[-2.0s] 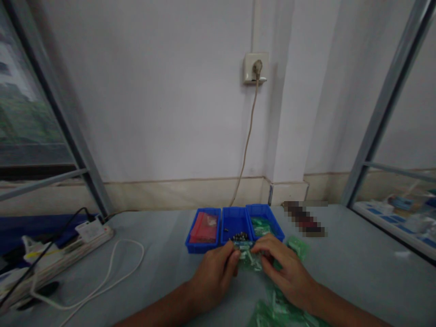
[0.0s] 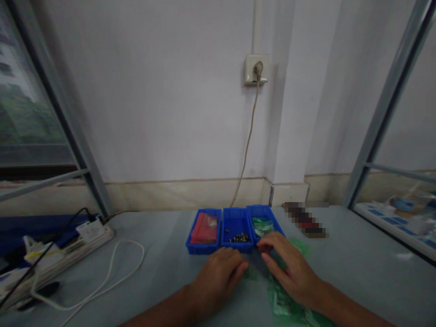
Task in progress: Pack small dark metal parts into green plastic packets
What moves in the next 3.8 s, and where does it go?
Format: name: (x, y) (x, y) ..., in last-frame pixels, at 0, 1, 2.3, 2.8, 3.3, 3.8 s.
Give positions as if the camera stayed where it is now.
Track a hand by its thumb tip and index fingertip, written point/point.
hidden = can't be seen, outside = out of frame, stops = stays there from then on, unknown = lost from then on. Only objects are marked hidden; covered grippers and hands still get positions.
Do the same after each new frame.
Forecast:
small green plastic packet: (249, 272) (250, 260) (250, 258) (251, 261) (250, 259) (251, 263)
left hand: (246, 265)/(244, 274) (243, 264)/(251, 256) (247, 273)/(250, 255) (241, 271)/(252, 253) (247, 264)/(243, 273) (248, 268)/(251, 268)
right hand: (264, 255)/(258, 250) (258, 261)/(252, 261) (258, 257)/(253, 247) (258, 260)/(257, 261) (257, 261)/(255, 260) (257, 263)/(255, 264)

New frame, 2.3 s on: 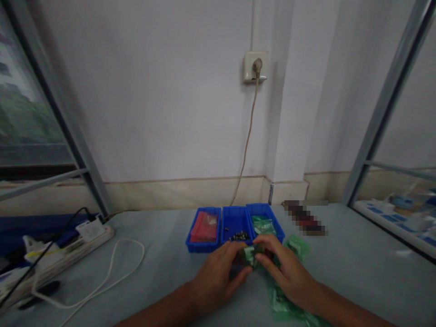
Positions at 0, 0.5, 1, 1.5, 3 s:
left hand: (247, 271)/(249, 254) (241, 269)/(252, 251) (247, 262)/(243, 271) (248, 266)/(251, 266) (246, 266)/(250, 265)
right hand: (258, 255)/(252, 246) (258, 258)/(257, 259) (257, 259)/(255, 258) (257, 261)/(255, 262) (256, 263)/(255, 264)

